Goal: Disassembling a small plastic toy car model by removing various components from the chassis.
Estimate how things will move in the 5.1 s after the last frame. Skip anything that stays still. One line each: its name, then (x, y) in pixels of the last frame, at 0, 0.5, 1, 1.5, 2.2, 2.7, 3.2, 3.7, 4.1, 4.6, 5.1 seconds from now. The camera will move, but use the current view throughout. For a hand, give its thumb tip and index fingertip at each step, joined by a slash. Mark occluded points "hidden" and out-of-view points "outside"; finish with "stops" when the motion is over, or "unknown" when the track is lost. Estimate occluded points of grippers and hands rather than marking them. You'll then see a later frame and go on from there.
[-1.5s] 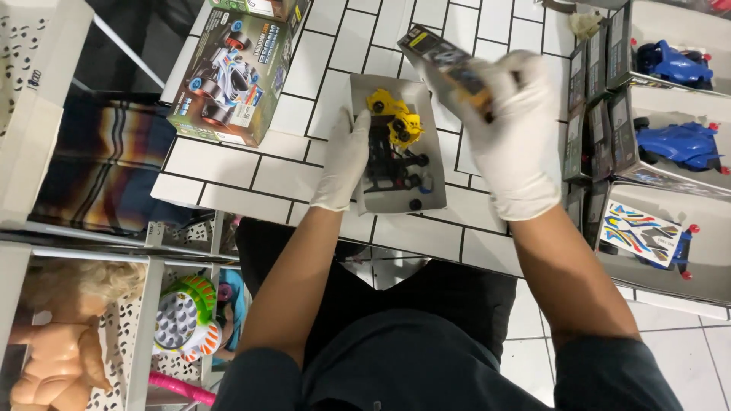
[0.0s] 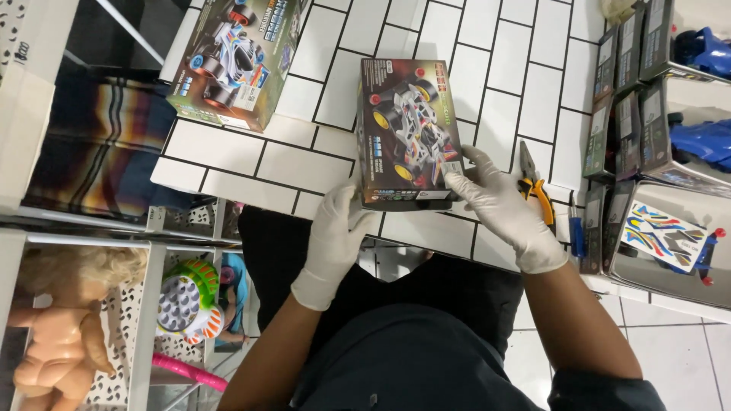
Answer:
dark red box lid with race car picture: (409, 131) (421, 134) (432, 136) (434, 129) (438, 130) (440, 129) (440, 133) (438, 132) (440, 126) stops
left hand: (374, 218)/(356, 186) (382, 203)/(365, 200) (383, 199)/(363, 191) (444, 214)/(437, 168) (455, 215)/(438, 168) (441, 222)/(434, 174) (397, 200)/(393, 165) (378, 200)/(386, 160) (387, 194)/(384, 160) (383, 187)/(381, 182) (385, 158)/(383, 130)
right hand: (440, 171)/(459, 148) (451, 179)/(462, 169) (460, 186)/(476, 171) (463, 183)/(476, 166) (468, 187)/(465, 187) (462, 198)/(462, 190) (460, 205)/(478, 159) (441, 211)/(454, 165) (403, 199)/(375, 168) (394, 196)/(374, 169) (411, 201)/(419, 153)

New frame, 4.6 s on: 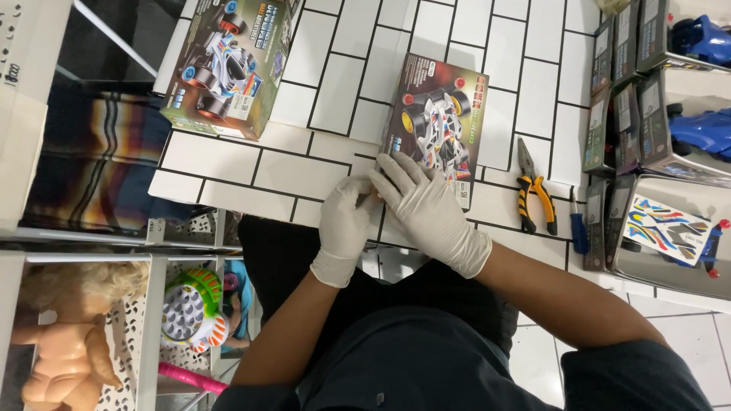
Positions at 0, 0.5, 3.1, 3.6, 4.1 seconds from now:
dark red box lid with race car picture: (436, 128) (433, 129) (218, 50) stops
left hand: (381, 191)/(379, 185) (382, 162)/(378, 134) unknown
right hand: (393, 200)/(370, 174) (410, 204)/(415, 156) (473, 198)/(481, 175) (476, 207)/(483, 183) (481, 211)/(487, 188)

